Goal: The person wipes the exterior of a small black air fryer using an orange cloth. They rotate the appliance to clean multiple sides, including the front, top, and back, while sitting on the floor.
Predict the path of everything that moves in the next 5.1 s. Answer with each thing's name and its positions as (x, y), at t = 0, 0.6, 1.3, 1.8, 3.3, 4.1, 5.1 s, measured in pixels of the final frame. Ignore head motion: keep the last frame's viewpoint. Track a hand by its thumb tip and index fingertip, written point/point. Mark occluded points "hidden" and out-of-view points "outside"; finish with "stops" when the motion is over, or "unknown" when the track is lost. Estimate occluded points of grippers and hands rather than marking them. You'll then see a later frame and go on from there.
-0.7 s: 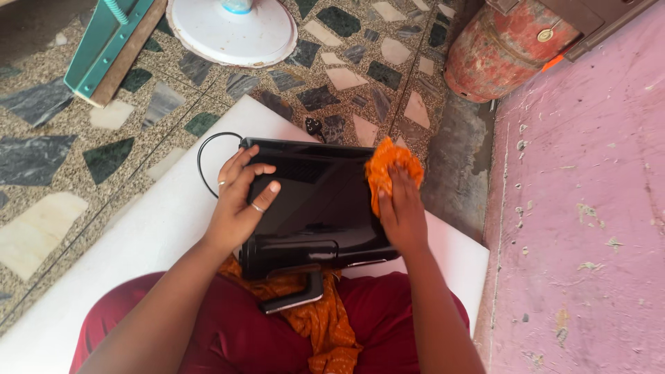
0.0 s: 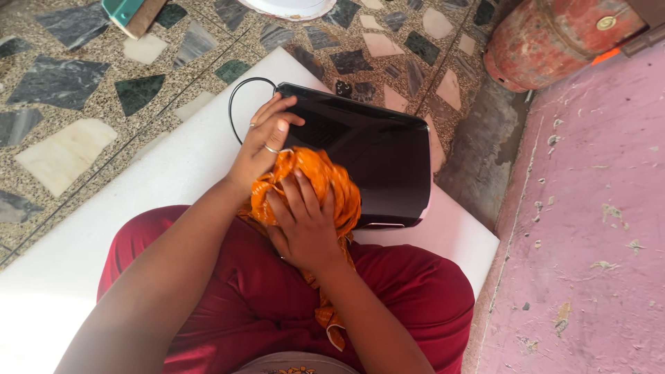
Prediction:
black air fryer: (353, 156) (343, 156) (347, 140) (333, 145) (360, 156) (354, 155) (364, 147)
orange cloth: (310, 185) (408, 201) (396, 106) (283, 86) (390, 212) (401, 213) (326, 95)
left hand: (287, 125)/(300, 124) (310, 145)/(310, 131) (343, 161)/(322, 129) (347, 167)/(322, 116) (328, 148)/(317, 122) (319, 144)/(310, 119) (279, 121)/(272, 96)
right hand: (271, 226)/(274, 194) (400, 232)/(388, 220) (401, 104)/(401, 108) (291, 89)/(289, 94) (347, 241)/(380, 210) (408, 242)/(394, 237) (276, 106)/(274, 91)

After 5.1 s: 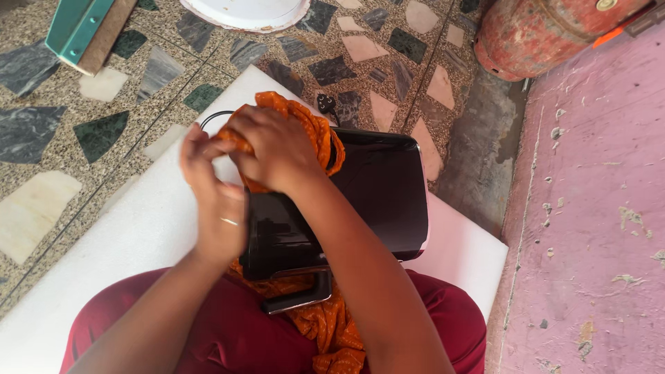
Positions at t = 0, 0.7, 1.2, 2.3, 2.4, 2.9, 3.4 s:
black air fryer: (343, 199) (337, 195) (338, 200) (331, 211) stops
orange cloth: (296, 130) (341, 137) (383, 128) (285, 252) (278, 254) (390, 242) (335, 266)
left hand: (231, 189)/(226, 147) (313, 214)/(290, 164) (312, 215)/(291, 168) (273, 198)/(272, 172) (271, 200)/(274, 174) (278, 206)/(276, 176) (266, 205)/(275, 174)
right hand: (236, 152)/(233, 133) (305, 116)/(314, 131) (385, 125)/(391, 139) (242, 286)/(242, 257) (236, 291)/(230, 267) (391, 271)/(368, 270) (346, 289)/(325, 283)

